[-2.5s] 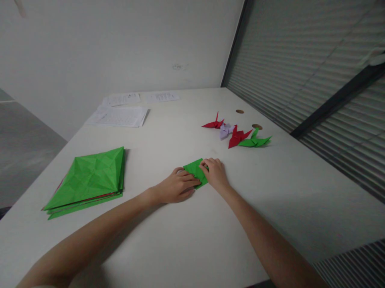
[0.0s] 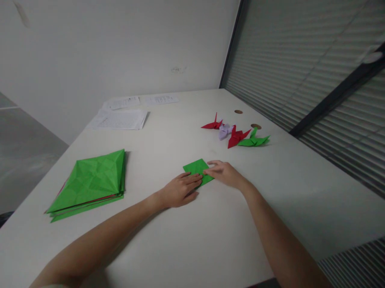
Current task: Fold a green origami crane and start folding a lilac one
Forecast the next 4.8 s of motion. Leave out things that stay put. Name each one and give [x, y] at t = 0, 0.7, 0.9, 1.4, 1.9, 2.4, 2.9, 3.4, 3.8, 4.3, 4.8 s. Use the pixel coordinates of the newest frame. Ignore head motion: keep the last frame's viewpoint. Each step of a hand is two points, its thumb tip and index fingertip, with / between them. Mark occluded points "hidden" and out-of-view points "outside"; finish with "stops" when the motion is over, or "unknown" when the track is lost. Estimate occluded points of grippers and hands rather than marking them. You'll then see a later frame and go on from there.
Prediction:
left hand: [198, 195]/[204, 185] [199, 193]/[196, 177] [200, 194]/[198, 179] [199, 196]/[198, 180] [196, 184]/[194, 175] [193, 183]/[192, 177] [193, 183]/[193, 177] [194, 184]/[196, 176] [192, 184]/[194, 176] stops
right hand: [208, 170]/[205, 171] [208, 165]/[209, 161] [205, 168]/[206, 165] [205, 170]/[203, 167] [203, 170]/[200, 170] [203, 171]/[199, 170] [202, 170]/[199, 170] [200, 171]/[199, 170] [199, 173]/[191, 171] stops

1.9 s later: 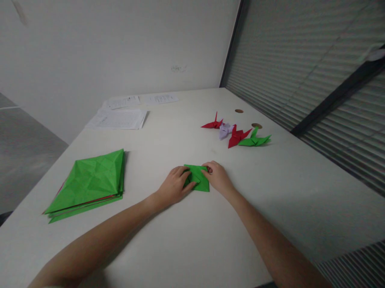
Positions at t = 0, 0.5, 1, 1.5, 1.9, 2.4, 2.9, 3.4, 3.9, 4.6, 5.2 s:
right hand: [203, 170]/[200, 170] [203, 171]/[199, 170] [202, 170]/[199, 170] [200, 171]/[199, 170] [198, 173]/[191, 171] [198, 172]/[191, 170] [199, 173]/[191, 171] [198, 177]/[191, 175] [200, 178]/[191, 175] [203, 176]/[191, 175] [204, 178]/[192, 178]

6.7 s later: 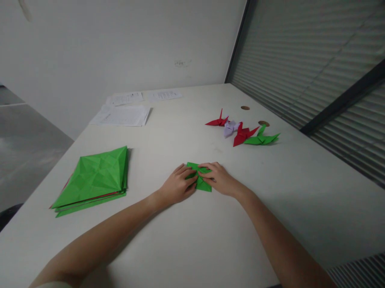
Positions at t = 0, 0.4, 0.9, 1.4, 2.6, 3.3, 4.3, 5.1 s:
left hand: [196, 184]/[200, 180] [196, 185]/[201, 183] [191, 176]/[193, 169] [192, 177]/[192, 173] [190, 176]/[189, 177] [194, 184]/[196, 180] [200, 190]/[199, 175] [192, 191]/[204, 189]
right hand: [203, 178]/[197, 178] [203, 178]/[197, 178] [205, 177]/[198, 177] [202, 178]/[196, 177] [198, 180]/[193, 179] [205, 178]/[200, 177] [203, 175]/[198, 172] [203, 175]/[200, 166]

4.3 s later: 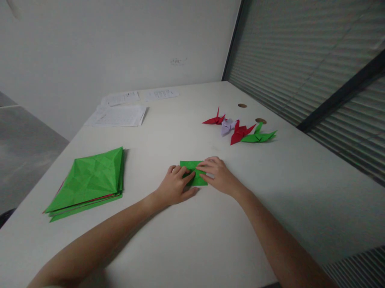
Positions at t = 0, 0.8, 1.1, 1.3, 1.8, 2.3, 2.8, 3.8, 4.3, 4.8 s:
left hand: [198, 190]/[197, 174] [190, 190]/[202, 188] [190, 191]/[201, 191] [191, 192]/[201, 191] [194, 196]/[204, 191] [195, 189]/[201, 179] [193, 182]/[193, 172] [192, 180]/[194, 177] [190, 177]/[191, 177] [187, 174]/[189, 173]
right hand: [201, 174]/[195, 171] [201, 174]/[197, 165] [201, 173]/[199, 165] [201, 173]/[200, 165] [200, 172]/[199, 164] [201, 172]/[195, 170] [200, 180]/[194, 181] [198, 178]/[197, 178] [200, 173]/[199, 173] [195, 167]/[199, 172]

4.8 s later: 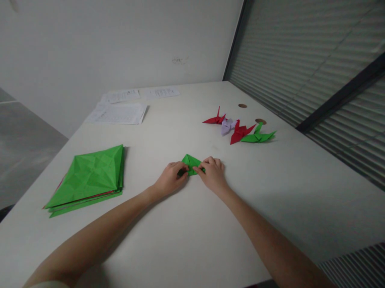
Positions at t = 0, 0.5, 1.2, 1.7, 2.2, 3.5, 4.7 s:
left hand: [186, 173]/[188, 172] [187, 172]/[191, 173] [186, 173]/[192, 174] [186, 178]/[192, 179] [186, 177]/[190, 181] [188, 175]/[192, 171] [186, 177]/[192, 176]
right hand: [194, 166]/[198, 171] [192, 165]/[200, 171] [195, 166]/[200, 170] [195, 165]/[201, 170] [202, 164]/[207, 169] [196, 176]/[191, 172] [193, 172]/[193, 177]

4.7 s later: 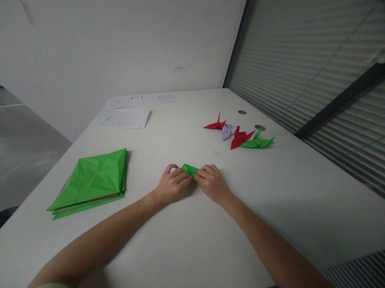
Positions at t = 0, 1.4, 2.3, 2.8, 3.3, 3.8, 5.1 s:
small folded green origami paper: [191, 170] [191, 171] [196, 174] stops
left hand: [187, 181]/[193, 181] [194, 181]/[197, 175] [185, 189]/[195, 191] [186, 191]/[196, 194] [187, 189]/[196, 195] [189, 187]/[197, 195] [192, 188]/[197, 193]
right hand: [194, 176]/[194, 182] [202, 183]/[194, 178] [206, 174]/[206, 172] [207, 169]/[207, 171] [204, 168]/[207, 171] stops

